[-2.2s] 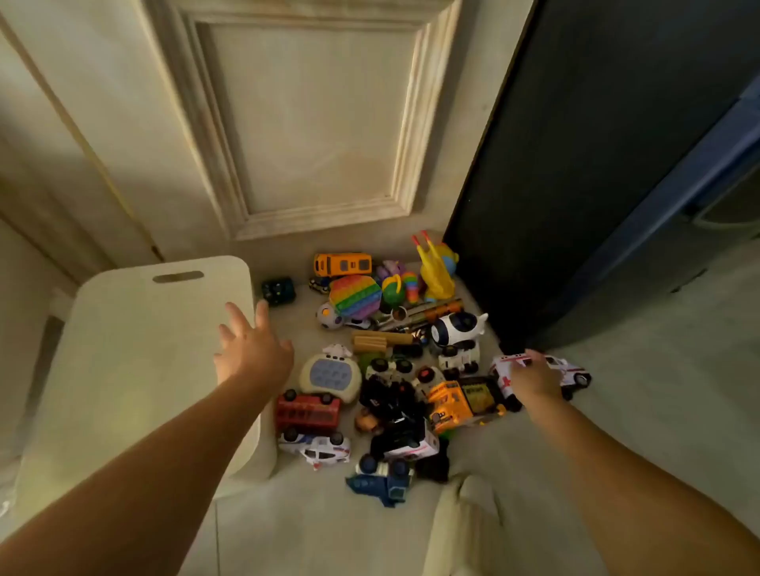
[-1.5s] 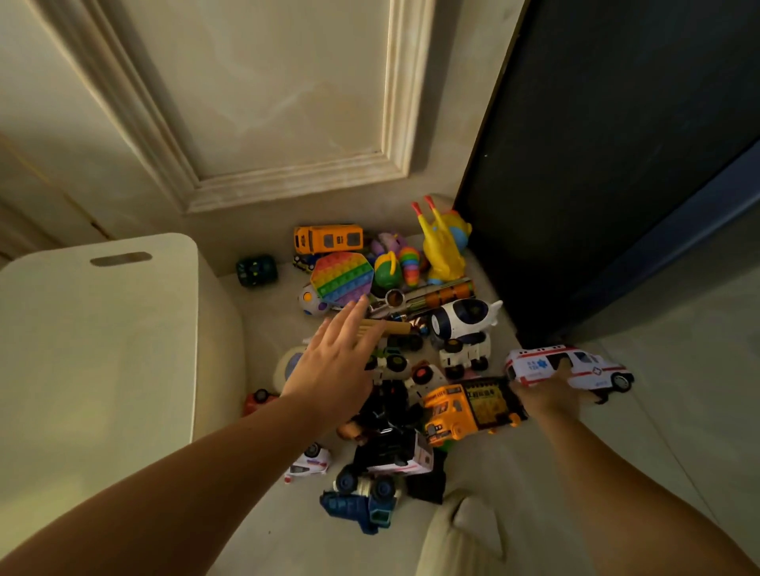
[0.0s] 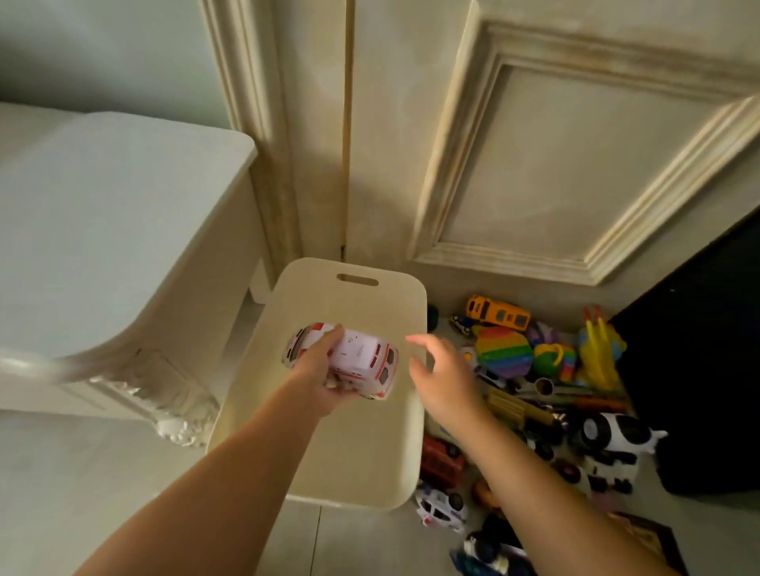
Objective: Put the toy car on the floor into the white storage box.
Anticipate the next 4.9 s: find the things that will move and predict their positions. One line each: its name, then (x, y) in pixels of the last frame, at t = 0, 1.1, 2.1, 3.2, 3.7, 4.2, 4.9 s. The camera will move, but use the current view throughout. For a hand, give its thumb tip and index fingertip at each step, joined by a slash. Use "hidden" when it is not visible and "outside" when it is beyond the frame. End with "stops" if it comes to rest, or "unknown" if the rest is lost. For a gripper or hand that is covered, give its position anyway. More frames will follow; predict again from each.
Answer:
large white toy ambulance with colored buttons: (342, 359) (362, 367) stops
orange and black toy truck: (647, 537) (647, 537) (637, 497) (346, 415) (362, 404) stops
red toy bus: (442, 458) (442, 458) (442, 458) (442, 458) (442, 458) (456, 479) (453, 446)
left hand: (350, 329)/(345, 348) (382, 365)/(374, 368) (568, 444)/(550, 427) (357, 402)/(350, 404) (339, 383)/(315, 386) (495, 401)/(514, 395) (465, 392)/(477, 379)
right hand: (411, 357)/(400, 339) (423, 426)/(431, 368) (612, 499)/(647, 450) (482, 374)/(483, 349) (511, 396)/(505, 377) (469, 479)/(460, 456) (441, 458)/(449, 434)

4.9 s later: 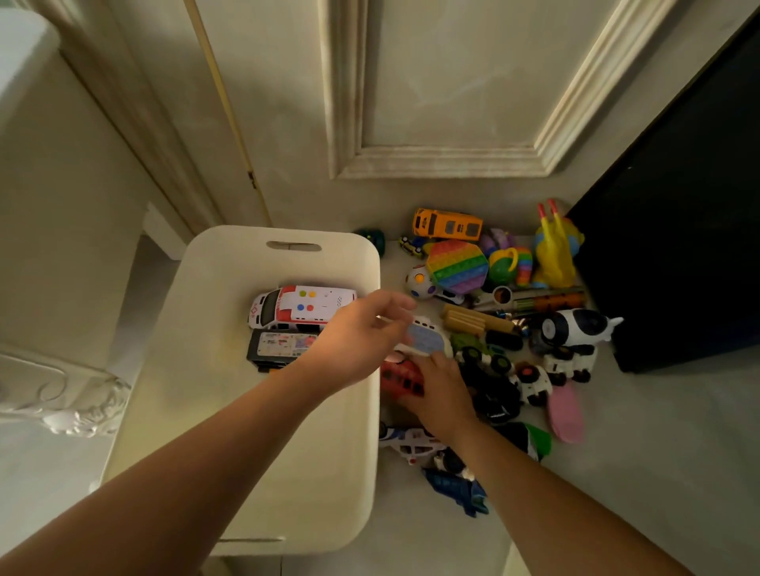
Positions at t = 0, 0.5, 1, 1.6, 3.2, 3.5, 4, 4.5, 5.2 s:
red toy bus: (401, 378) (413, 333) (355, 334) (272, 291) (312, 408) (310, 409) (307, 404) stops
white toy police car: (411, 443) (411, 443) (394, 435) (413, 286) (351, 396) (344, 420) (350, 402) stops
small white toy ambulance: (501, 452) (501, 452) (501, 452) (501, 452) (501, 452) (501, 452) (501, 452) (501, 447) (469, 370)
left hand: (403, 319)/(416, 301) (434, 338)/(410, 285) (357, 325)/(361, 301) (259, 316)/(286, 244) (300, 400)/(304, 381) (304, 388)/(308, 390) (485, 403)/(487, 383) (476, 434)/(472, 411) (506, 375)/(474, 354)
right hand: (398, 389)/(405, 363) (445, 314)/(416, 325) (392, 436)/(392, 417) (400, 293)/(424, 259) (338, 389)/(342, 391) (330, 389)/(330, 368) (540, 403)/(531, 383) (506, 450)/(522, 416) (564, 411)/(556, 398)

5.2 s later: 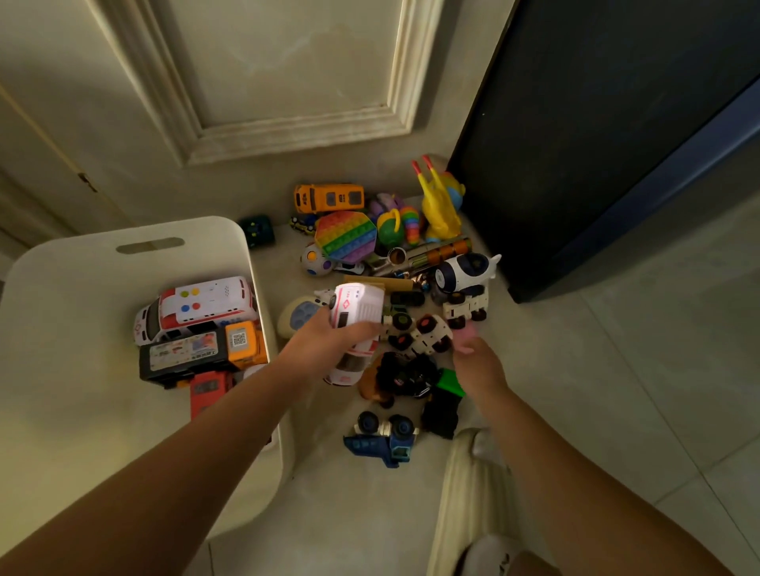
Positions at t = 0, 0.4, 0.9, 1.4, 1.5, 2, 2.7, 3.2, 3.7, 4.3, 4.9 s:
small white toy ambulance: (354, 333) (354, 328) (290, 286) (51, 265) outside outside (177, 418) (158, 426) (167, 433) stops
orange and cream toy truck with red wheels: (430, 334) (424, 333) (420, 324) (259, 232) (196, 240) (110, 353) (205, 427) (207, 484) (248, 476) (252, 481) (259, 480)
left hand: (379, 328)/(358, 316) (374, 318)/(365, 314) (306, 282)/(320, 278) (65, 275)/(92, 261) outside outside (175, 408)/(167, 416) (138, 392)/(142, 397) (206, 464)/(219, 457) (215, 487)/(233, 466) (323, 289)/(342, 275)
right hand: (459, 350)/(453, 340) (427, 336)/(440, 304) (411, 316)/(435, 305) (250, 233)/(300, 225) (191, 242)/(252, 218) (59, 368)/(122, 346) (160, 440)/(196, 407) (217, 463)/(202, 466) (243, 445)/(238, 422) (254, 471)/(263, 444) (394, 310)/(391, 294)

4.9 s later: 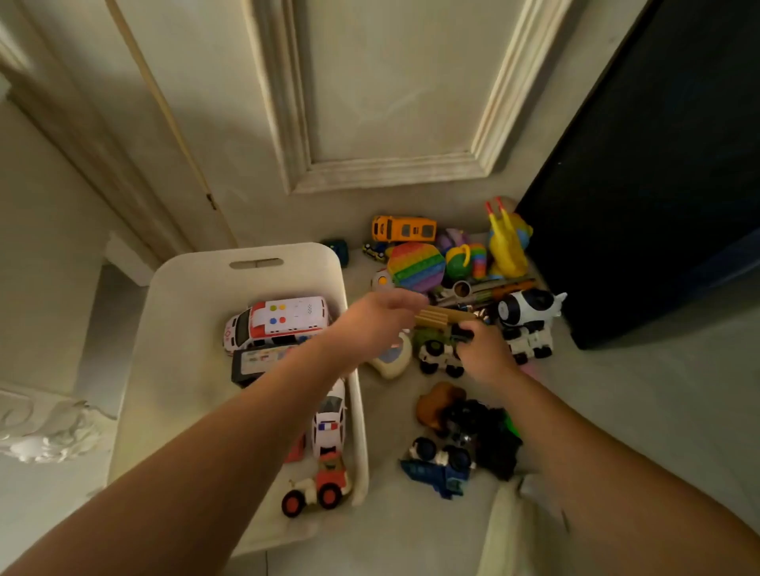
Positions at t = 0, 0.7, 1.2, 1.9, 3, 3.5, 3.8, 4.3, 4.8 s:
green toy mixer truck: (439, 353) (439, 342) (417, 311) (350, 328) (238, 506) (228, 494) stops
black toy motorcycle: (473, 424) (473, 424) (472, 432) (447, 345) (293, 389) (244, 385) (217, 377) (216, 372) (217, 390)
left hand: (410, 314)/(427, 303) (434, 314)/(408, 326) (417, 282)/(391, 282) (344, 303)/(372, 305) (242, 469)/(240, 450) (183, 391)/(189, 375) (203, 404)/(214, 395) (213, 394)/(221, 377) (415, 355)/(425, 322)
right hand: (461, 341)/(458, 325) (439, 336)/(444, 327) (446, 412)/(468, 380) (465, 307)/(458, 318) (279, 347)/(287, 349) (225, 342)/(238, 347) (208, 345)/(209, 355) (253, 331)/(228, 327) (464, 377)/(455, 367)

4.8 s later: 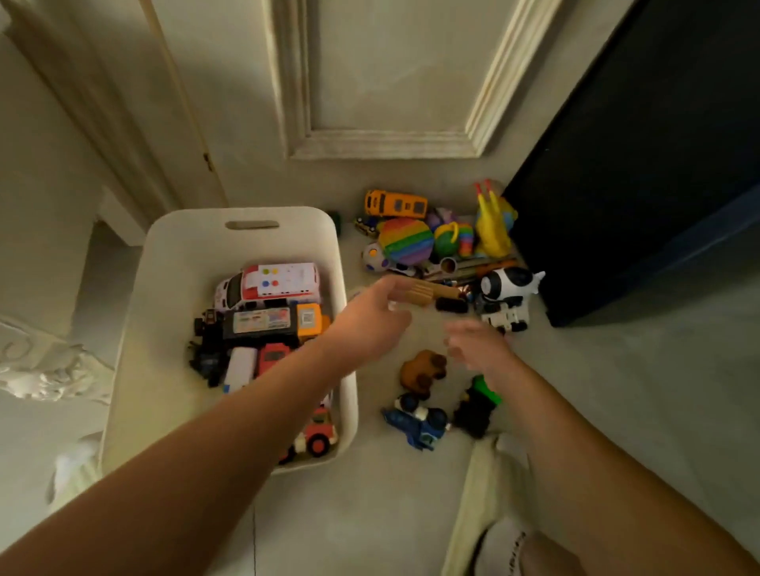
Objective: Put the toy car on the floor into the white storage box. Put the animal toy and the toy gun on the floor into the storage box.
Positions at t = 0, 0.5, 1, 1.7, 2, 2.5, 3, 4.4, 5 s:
blue toy dump truck: (416, 422) (414, 416) (435, 343) (428, 332) (427, 311) (235, 298) (209, 399) (204, 391) (204, 391)
green and black toy tractor with trailer: (477, 406) (477, 406) (477, 406) (470, 407) (459, 375) (368, 277) (244, 354) (292, 406) (292, 406)
brown capybara toy: (422, 371) (422, 371) (422, 371) (422, 371) (422, 371) (422, 371) (422, 371) (422, 371) (415, 318)
left hand: (405, 311)/(416, 282) (422, 361)/(406, 339) (459, 346)/(419, 324) (447, 333)/(414, 315) (436, 320)/(419, 297) (241, 312)/(246, 292) (222, 385)/(219, 378) (399, 288)/(414, 274) (416, 283)/(394, 280)
right hand: (448, 340)/(439, 331) (417, 408)/(422, 405) (448, 343)/(428, 341) (464, 382)/(485, 364) (467, 361)/(471, 349) (379, 270)/(377, 242) (266, 351)/(251, 326) (418, 346)/(440, 336) (415, 307)/(413, 291)

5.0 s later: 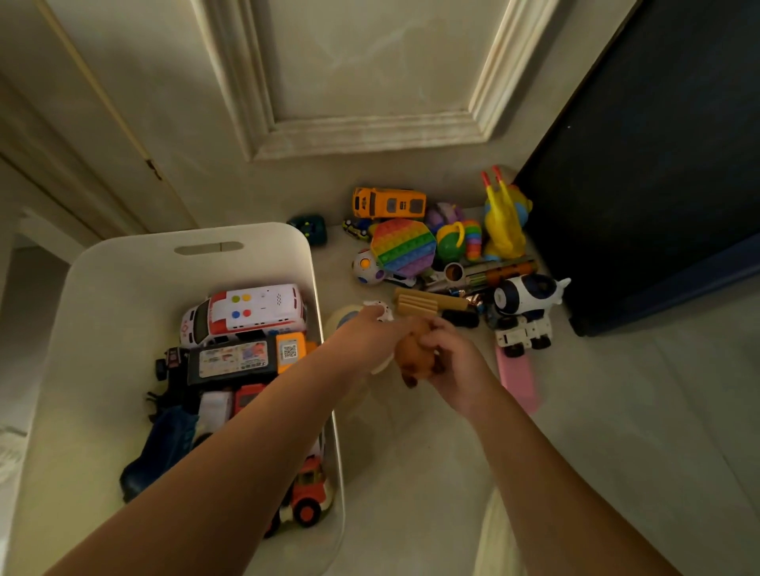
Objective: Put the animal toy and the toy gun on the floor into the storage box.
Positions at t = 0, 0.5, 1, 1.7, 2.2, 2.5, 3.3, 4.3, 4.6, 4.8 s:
brown capybara toy: (417, 354) (375, 304) (223, 311) outside (8, 348) (95, 349) (214, 446) (208, 433) (207, 429) hidden
cream and blue pop-it game console: (354, 323) (363, 330) (371, 336) (184, 276) (184, 321) (180, 323) (169, 331) stops
left hand: (415, 314)/(389, 304) (385, 290)/(388, 288) (238, 296)/(254, 299) outside/(21, 303) (16, 312)/(51, 313) (108, 321)/(141, 311) (175, 449)/(193, 408) (352, 290)/(376, 274) (392, 299)/(394, 277) unknown
right hand: (416, 339)/(413, 316) (410, 285)/(404, 299) (364, 342)/(377, 346) (175, 305)/(195, 278) (160, 325)/(210, 338) (154, 287)/(159, 314) (188, 426)/(212, 413) (417, 284)/(404, 273) (432, 297)/(430, 283) (421, 305)/(424, 286)

